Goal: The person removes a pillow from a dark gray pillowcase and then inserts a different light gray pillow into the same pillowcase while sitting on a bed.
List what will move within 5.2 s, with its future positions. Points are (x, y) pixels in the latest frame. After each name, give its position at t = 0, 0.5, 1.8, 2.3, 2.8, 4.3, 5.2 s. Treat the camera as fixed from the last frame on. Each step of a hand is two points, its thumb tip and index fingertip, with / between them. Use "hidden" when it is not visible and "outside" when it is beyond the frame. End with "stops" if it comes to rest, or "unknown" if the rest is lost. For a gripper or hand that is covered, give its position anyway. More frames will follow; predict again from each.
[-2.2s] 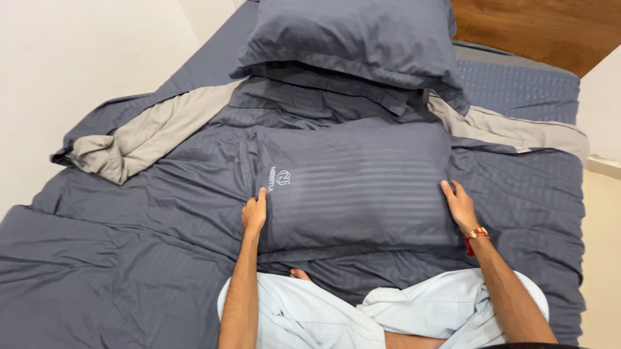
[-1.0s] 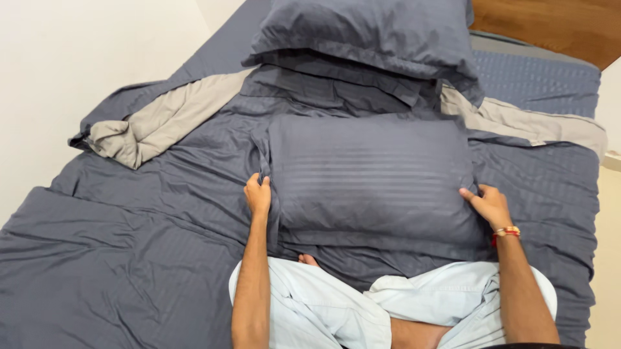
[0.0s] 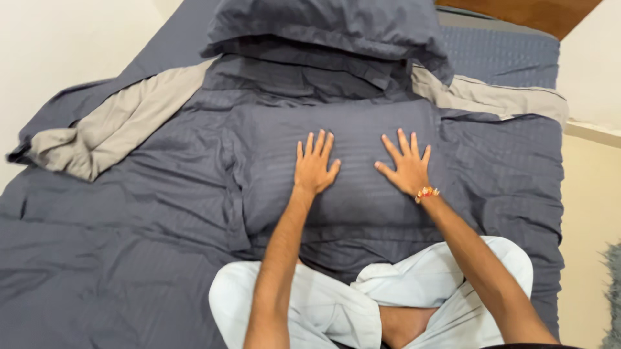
dark gray striped pillow: (338, 170) (338, 170) (338, 170) (338, 170) (338, 170) (338, 170) (352, 173)
left hand: (336, 159)/(325, 132) (344, 167)/(337, 139) (380, 160)/(377, 133) (385, 150)/(380, 124) (391, 157)/(388, 132) (321, 158)/(315, 134) (253, 146)/(252, 157)
right hand: (376, 166)/(384, 137) (380, 173)/(386, 142) (390, 157)/(398, 131) (392, 150)/(400, 126) (395, 153)/(402, 131) (385, 170)/(392, 139) (431, 138)/(432, 143)

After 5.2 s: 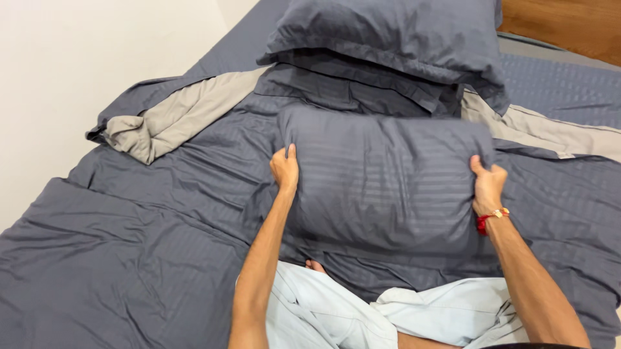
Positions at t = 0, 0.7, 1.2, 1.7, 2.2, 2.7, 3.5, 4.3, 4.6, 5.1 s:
dark gray striped pillow: (386, 184) (377, 165) (368, 183) (368, 183) (368, 183) (368, 183) (368, 183) (377, 182) (406, 117) (375, 189)
left hand: (293, 148)/(291, 159) (280, 195)/(272, 190) (248, 188)/(236, 174) (346, 185)/(347, 161) (346, 185)/(348, 161) (348, 189)/(348, 163) (340, 160)/(337, 140) (288, 146)/(280, 149) (277, 120)/(276, 119) (262, 204)/(263, 202)
right hand: (474, 159)/(474, 165) (469, 195)/(472, 197) (481, 198)/(496, 181) (392, 194)/(398, 165) (394, 197)/(398, 167) (399, 195)/(400, 166) (406, 166)/(411, 142) (463, 155)/(460, 154) (519, 144)/(542, 125) (531, 228)/(514, 215)

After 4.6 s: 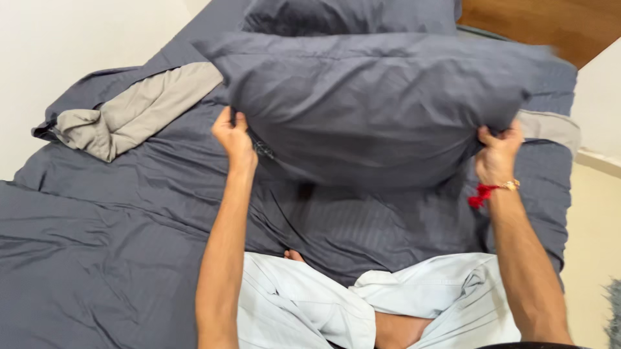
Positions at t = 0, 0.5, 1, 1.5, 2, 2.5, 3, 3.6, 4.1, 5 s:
dark gray striped pillow: (374, 109) (349, 181) stops
left hand: (246, 117)/(244, 115) (236, 204)/(238, 201) (296, 183)/(285, 162) (317, 159)/(306, 141) (338, 163)/(332, 138) (380, 153)/(373, 131) (381, 163)/(379, 139) (385, 171)/(382, 147) (392, 169)/(392, 144) (347, 194)/(350, 171)
right hand: (478, 130)/(497, 112) (493, 208)/(477, 197) (374, 188)/(377, 160) (390, 173)/(391, 146) (392, 168)/(398, 143) (398, 167)/(397, 142) (403, 165)/(407, 140) (409, 175)/(412, 149) (405, 175)/(410, 150) (424, 192)/(433, 167)

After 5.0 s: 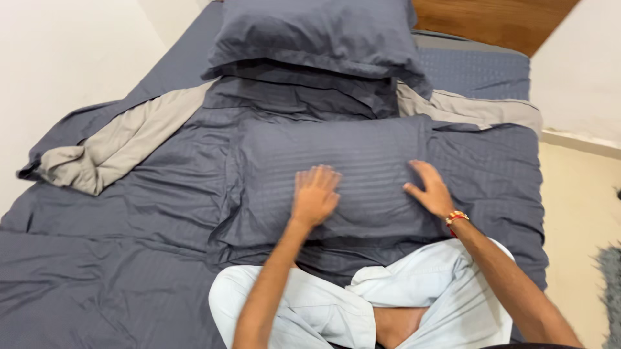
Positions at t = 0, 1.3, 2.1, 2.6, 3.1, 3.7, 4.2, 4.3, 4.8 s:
dark gray striped pillow: (335, 181) (329, 190) (12, 287) (69, 334) stops
dark gray striped pillow: (318, 35) (318, 35) (318, 35) (318, 35) (318, 35) (319, 35) (325, 206) (328, 219) (327, 216)
dark gray striped pillow: (303, 88) (303, 88) (303, 88) (303, 88) (303, 88) (303, 88) (303, 88) (303, 88) (272, 139)
left hand: (334, 197)/(334, 175) (245, 203)/(235, 210) outside outside (265, 134)/(260, 148) (328, 87)/(330, 102) (259, 245)/(265, 240) (212, 215)/(216, 215) (275, 179)/(276, 165)
right hand: (406, 187)/(413, 163) (427, 182)/(428, 186) (194, 193)/(192, 176) (336, 223)/(330, 214) (363, 227)/(361, 219) (363, 199)/(358, 197) (426, 177)/(421, 177) (419, 181)/(422, 172) (396, 186)/(407, 177)

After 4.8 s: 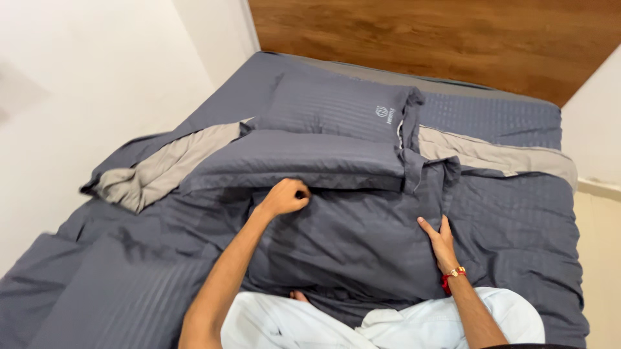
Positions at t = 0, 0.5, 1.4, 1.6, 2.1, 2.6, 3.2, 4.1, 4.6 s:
dark gray striped pillow: (349, 240) (352, 226) (359, 210) (354, 210) (341, 228) stops
dark gray striped pillow: (306, 161) (342, 97) (328, 104) stops
left hand: (302, 199)/(305, 186) (305, 155)/(291, 153) (253, 221)/(262, 220) (264, 221)/(259, 226) (224, 224)/(218, 227) (322, 218)/(322, 193) (328, 214)/(325, 188) (350, 224)/(351, 199) (383, 216)/(386, 193)
right hand: (421, 219)/(433, 211) (423, 215)/(428, 215) (466, 214)/(458, 212) (441, 223)/(446, 214) (466, 219)/(476, 230) (371, 229)/(381, 198) (373, 223)/(381, 192) (370, 231)/(373, 201) (393, 222)/(401, 198)

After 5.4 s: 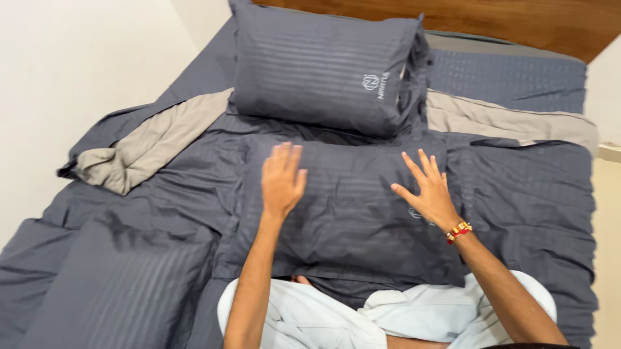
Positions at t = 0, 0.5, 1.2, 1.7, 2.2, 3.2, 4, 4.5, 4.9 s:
dark gray striped pillow: (349, 211) (349, 199) (401, 177) (359, 194) (374, 185) (369, 190) stops
left hand: (304, 172)/(296, 149) (274, 182)/(258, 189) (238, 180)/(250, 182) (280, 191)/(273, 203) (262, 176)/(262, 188) (321, 184)/(318, 164) (343, 188)/(343, 165) (398, 180)/(397, 153) (399, 177)/(392, 159)
right hand: (392, 192)/(401, 160) (403, 188)/(418, 171) (501, 163)/(514, 151) (447, 173)/(466, 171) (472, 197)/(479, 195) (400, 188)/(401, 159) (410, 183)/(415, 157) (432, 168)/(449, 145) (434, 177)/(444, 155)

